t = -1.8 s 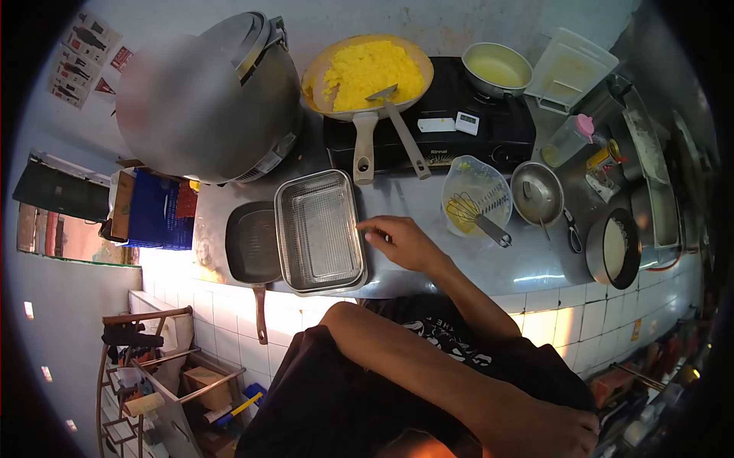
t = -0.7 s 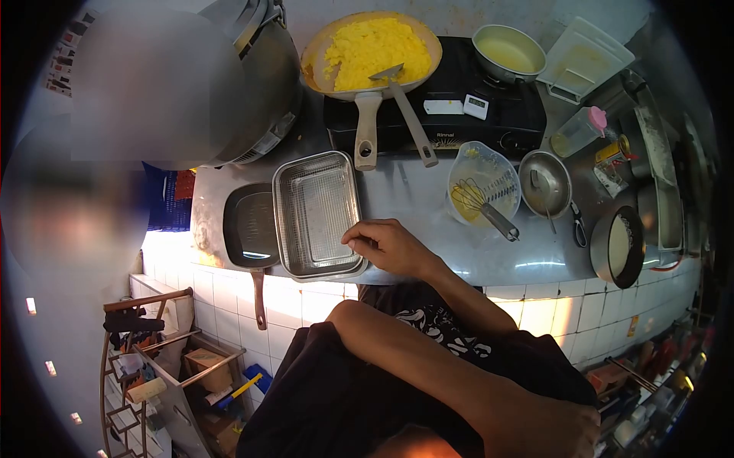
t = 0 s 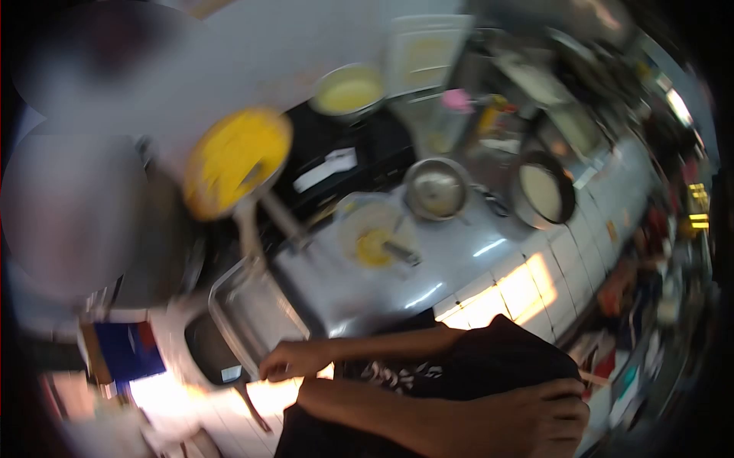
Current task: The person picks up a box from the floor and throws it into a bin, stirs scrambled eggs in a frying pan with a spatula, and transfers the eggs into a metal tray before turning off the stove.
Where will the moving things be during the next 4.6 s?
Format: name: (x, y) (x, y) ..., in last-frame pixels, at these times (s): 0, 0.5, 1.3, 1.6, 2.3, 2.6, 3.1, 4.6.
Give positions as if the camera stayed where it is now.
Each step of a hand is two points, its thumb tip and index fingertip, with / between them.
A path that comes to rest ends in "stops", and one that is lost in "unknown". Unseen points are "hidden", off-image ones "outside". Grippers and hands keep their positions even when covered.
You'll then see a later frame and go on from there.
left hand: outside outside outside outside outside (226, 284)/(237, 278) (437, 348)/(441, 342) (623, 226)/(619, 228)
right hand: (272, 383)/(267, 382) (283, 377)/(270, 373) (291, 334)/(279, 333) (266, 343)/(255, 338) (247, 292)/(242, 275) (286, 267)/(284, 247) (534, 330)/(530, 313) (612, 295)/(610, 297)

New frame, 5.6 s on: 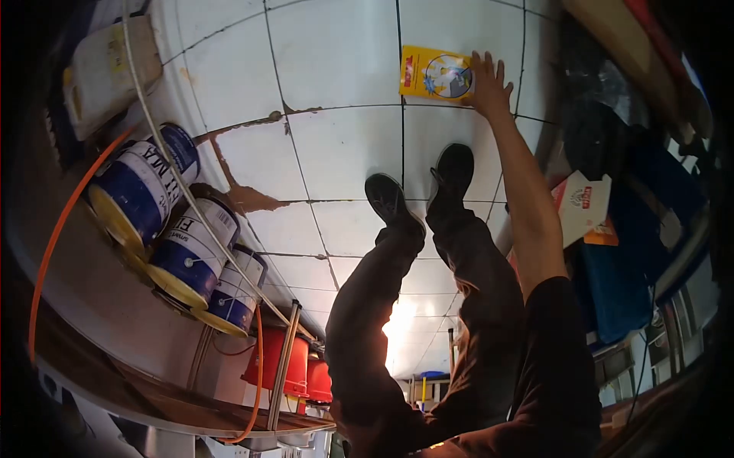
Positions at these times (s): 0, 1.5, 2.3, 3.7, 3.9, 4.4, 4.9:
yellow cardboard box: (437, 74) hidden outside (381, 416) (377, 418) (372, 424) (357, 412)

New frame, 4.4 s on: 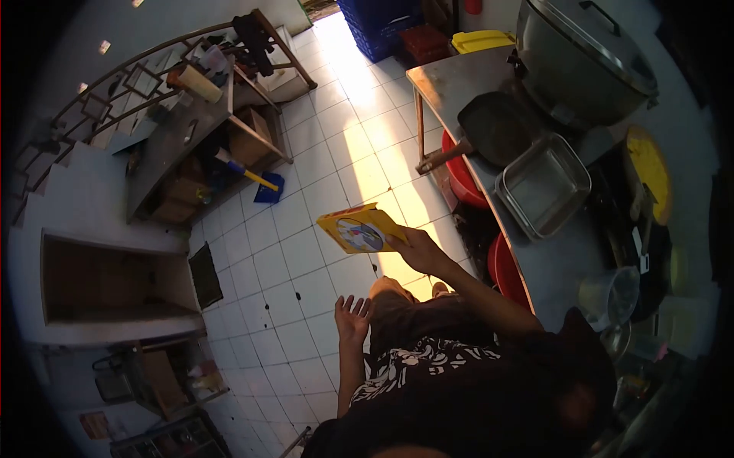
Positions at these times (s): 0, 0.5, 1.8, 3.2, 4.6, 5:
yellow cardboard box: (361, 230) (380, 92) (431, 24) hidden hidden hidden
grey slotted spatula: hidden hidden hidden (590, 65) (668, 211) (672, 191)
left hand: (343, 298)/(354, 296) (335, 83)/(341, 89) (465, 13)/(468, 22) (420, 70)/(424, 75) (646, 201)/(645, 217) (644, 207)/(645, 212)
right hand: (391, 238)/(389, 235) (389, 99)/(390, 107) (425, 23)/(427, 29) (394, 117)/(398, 122) (676, 232)/(675, 232) (673, 211)/(672, 214)

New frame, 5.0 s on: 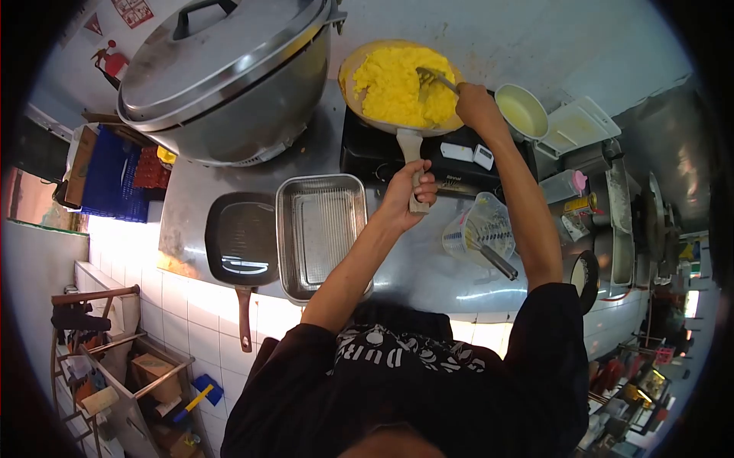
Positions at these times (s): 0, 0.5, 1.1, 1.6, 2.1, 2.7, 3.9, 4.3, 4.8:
grey slotted spatula: (443, 81) (414, 115) (388, 107) (383, 72) (458, 65) (458, 87) (430, 72) (440, 88) (452, 93)
right hand: (464, 98)/(466, 99) (448, 127)/(452, 126) (421, 115)/(423, 114) (402, 90)/(404, 90) (471, 63)/(473, 57) (480, 99)/(475, 97) (465, 84)/(458, 77) (504, 117)/(482, 100) (503, 131)/(486, 112)

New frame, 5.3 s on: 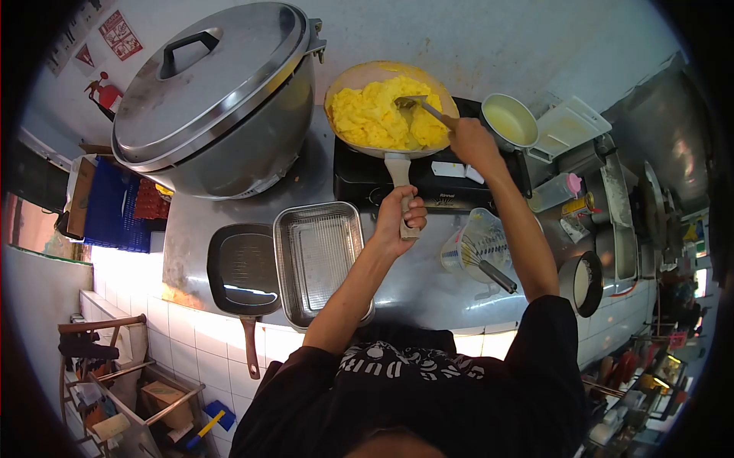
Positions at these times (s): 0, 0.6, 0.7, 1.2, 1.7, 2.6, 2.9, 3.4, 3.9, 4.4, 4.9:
grey slotted spatula: (427, 108) (428, 99) (425, 95) (444, 106) (445, 122) (449, 96) (429, 94) (419, 102) (445, 100) (392, 81) (426, 81)
right hand: (463, 134)/(452, 120) (468, 121)/(458, 110) (460, 116)/(452, 104) (481, 106)/(476, 105) (486, 118)/(483, 114) (466, 96)/(468, 94) (444, 103)/(446, 106) (467, 132)/(455, 116) (456, 103)/(458, 101) (405, 102)/(406, 103) (455, 98)/(458, 98)

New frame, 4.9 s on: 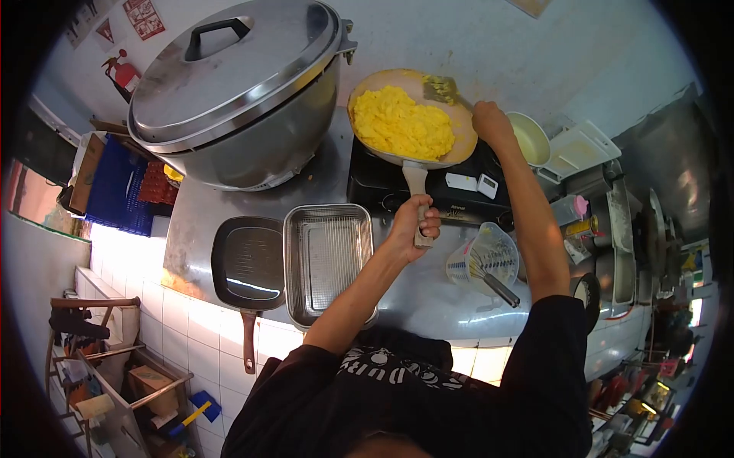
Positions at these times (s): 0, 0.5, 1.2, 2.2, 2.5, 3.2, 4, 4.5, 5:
grey slotted spatula: (450, 94) (419, 100) (424, 115) (398, 115) (382, 99) (391, 107) (412, 140) (396, 135) (388, 126)
right hand: (477, 114)/(479, 113) (469, 118)/(456, 107) (452, 144)/(450, 132) (424, 117)/(429, 115) (396, 105)/(397, 103) (406, 120)/(408, 119) (449, 159)/(447, 156) (437, 132)/(434, 131) (412, 107)/(410, 104)

